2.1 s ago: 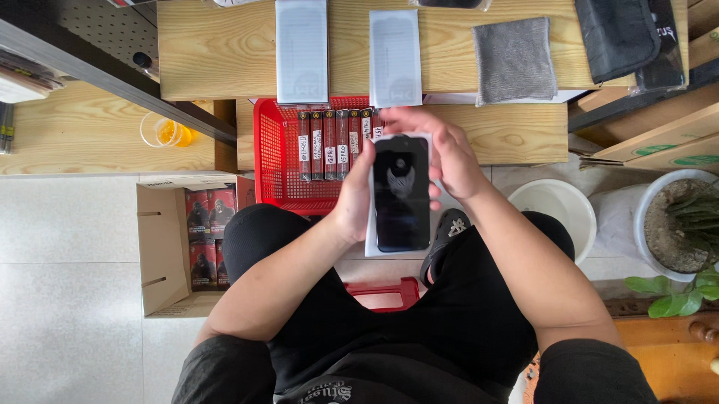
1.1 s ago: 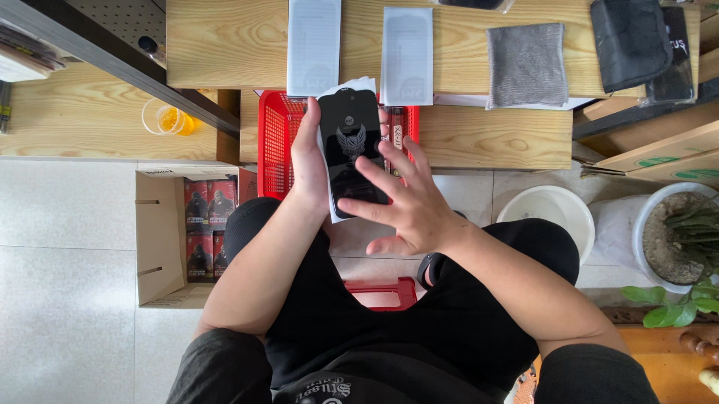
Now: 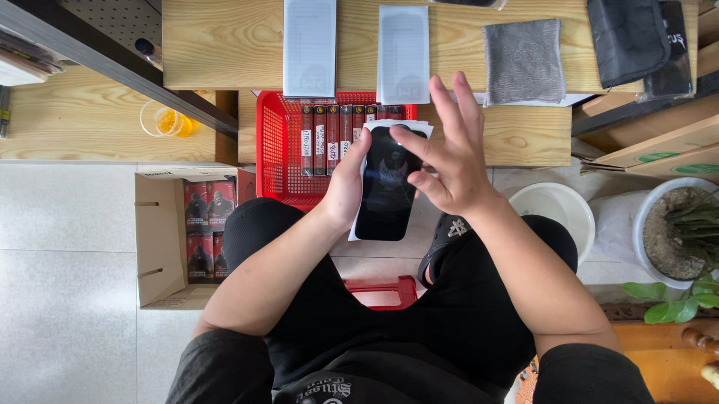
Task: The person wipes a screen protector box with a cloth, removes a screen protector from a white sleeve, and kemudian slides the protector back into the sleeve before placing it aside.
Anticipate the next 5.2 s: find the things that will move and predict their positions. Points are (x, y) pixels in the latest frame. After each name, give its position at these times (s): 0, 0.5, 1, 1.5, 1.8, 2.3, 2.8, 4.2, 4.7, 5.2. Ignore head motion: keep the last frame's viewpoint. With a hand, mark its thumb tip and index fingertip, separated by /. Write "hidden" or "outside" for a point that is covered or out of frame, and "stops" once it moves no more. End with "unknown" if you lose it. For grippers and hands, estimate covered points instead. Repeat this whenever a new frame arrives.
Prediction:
black glass screen protector: (390, 183) (363, 152) (384, 180) (376, 162) (368, 158) (400, 196) (386, 168) (338, 133) (329, 132) (343, 134)
white paper sleeve: (361, 191) (335, 163) (358, 186) (351, 172) (344, 164) (419, 225) (357, 173) (328, 168) (347, 191) (347, 187)
left hand: (369, 128)/(415, 163) (324, 106)/(382, 106) (365, 125)/(414, 129) (349, 116)/(401, 119) (330, 112)/(393, 123) (388, 143)/(416, 135) (358, 128)/(418, 129) (287, 97)/(303, 65) (267, 95)/(303, 67) (284, 96)/(313, 78)
right hand: (416, 179)/(392, 130) (359, 259)/(332, 216) (400, 202)/(373, 151) (391, 226)/(369, 170) (368, 241)/(339, 202) (411, 191)/(393, 136) (427, 168)/(420, 106) (383, 244)/(352, 196) (403, 218)/(382, 163) (391, 234)/(366, 182)

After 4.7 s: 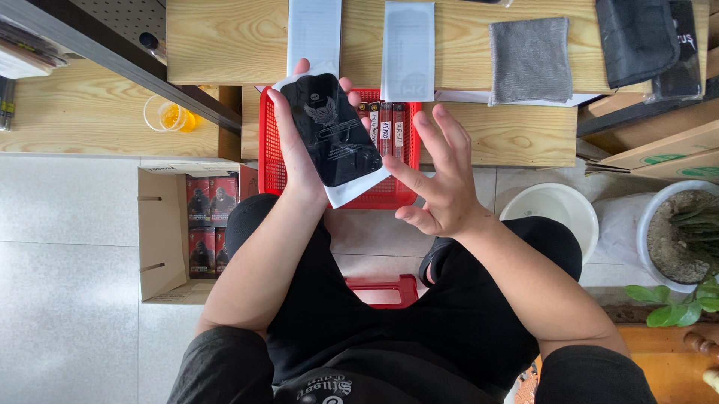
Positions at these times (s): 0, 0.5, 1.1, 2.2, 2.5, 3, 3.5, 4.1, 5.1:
black glass screen protector: (331, 129) (345, 131) (372, 148) (412, 157) (446, 152) (458, 150) (459, 146) stops
white paper sleeve: (348, 189) (349, 185) (358, 172) (396, 146) (364, 148) (377, 150) (382, 149) (387, 149) (399, 148)
left hand: (269, 91)/(306, 63) (286, 92)/(316, 75) (362, 112)/(360, 86) (429, 177)/(399, 94) (363, 117)/(378, 88) (375, 113)/(397, 135) (377, 117)/(384, 142) (386, 122)/(381, 140) (398, 152)/(396, 150)
right hand: (405, 217)/(384, 161) (392, 233)/(368, 180) (396, 238)/(366, 189) (415, 156)/(412, 105) (491, 109)/(428, 98) (506, 123)/(443, 93) (502, 113)/(435, 99) (493, 108)/(425, 108) (499, 125)/(462, 87)

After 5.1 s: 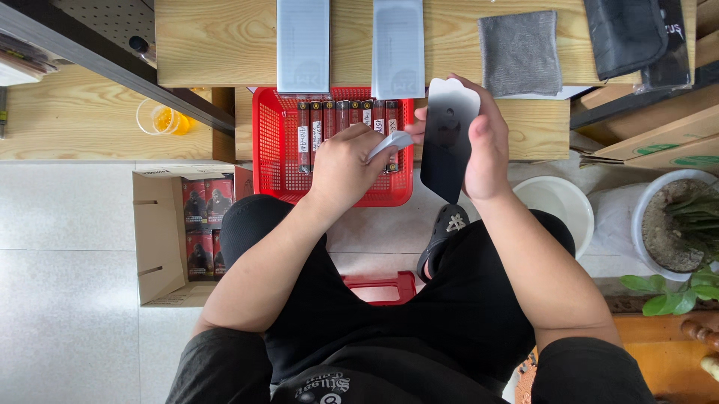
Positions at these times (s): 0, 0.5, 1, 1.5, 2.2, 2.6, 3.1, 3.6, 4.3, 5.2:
black glass screen protector: (448, 139) (471, 122) (465, 113) (464, 111) (450, 120) (431, 131) (403, 125) hidden hidden hidden
white paper sleeve: (389, 145) (382, 180) (386, 170) (387, 168) (393, 157) (400, 166) (387, 188) (387, 186) (398, 174) (356, 154)
left hand: (388, 148)/(386, 147) (391, 145)/(401, 132) (393, 144)/(400, 145) (394, 143)/(399, 142) (403, 154)/(404, 162) (403, 157)/(408, 159) (398, 142)/(404, 141) (392, 133)/(400, 135) (409, 161)/(406, 151) (308, 83)/(343, 94)
right hand: (484, 119)/(448, 82) (518, 96)/(498, 50) (525, 85)/(504, 77) (510, 80)/(496, 87) (482, 87)/(495, 91) (437, 108)/(462, 93) (412, 135)/(405, 113) (399, 155)/(396, 130) (414, 143)/(414, 134) (362, 207)/(368, 221)

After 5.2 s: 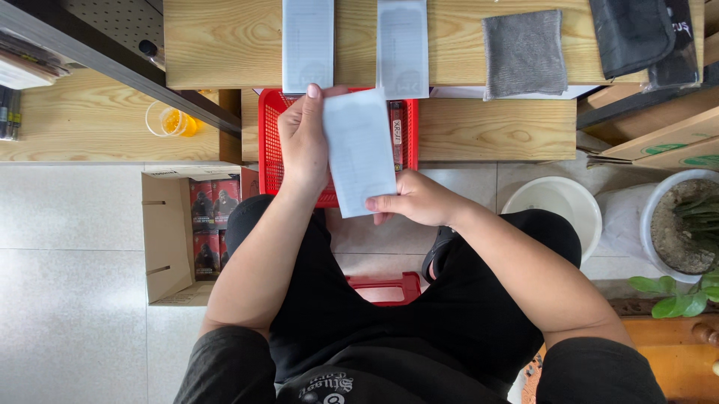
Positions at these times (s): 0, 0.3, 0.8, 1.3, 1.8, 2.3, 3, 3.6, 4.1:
white paper sleeve: (359, 151) (393, 142) (411, 163) (368, 106) (307, 39) stops
white paper sleeve: (402, 47) (402, 47) (402, 47) (402, 47) (402, 45) (408, 52) (359, 128) (380, 157) (373, 156)
left hand: (312, 82)/(347, 92) (372, 117)/(380, 132) (412, 144)/(399, 149) (368, 102)/(353, 86) (304, 41)/(275, 8) (311, 39)/(300, 27) (333, 89)/(392, 83) (374, 133)/(418, 146) (352, 122)/(410, 129)
right hand: (366, 205)/(372, 219) (378, 165)/(375, 178) (436, 113)/(430, 137) (456, 86)/(444, 97) (415, 82)/(424, 101) (433, 88)/(430, 89) (388, 175)/(385, 185) (375, 197)/(377, 189) (370, 191)/(367, 207)

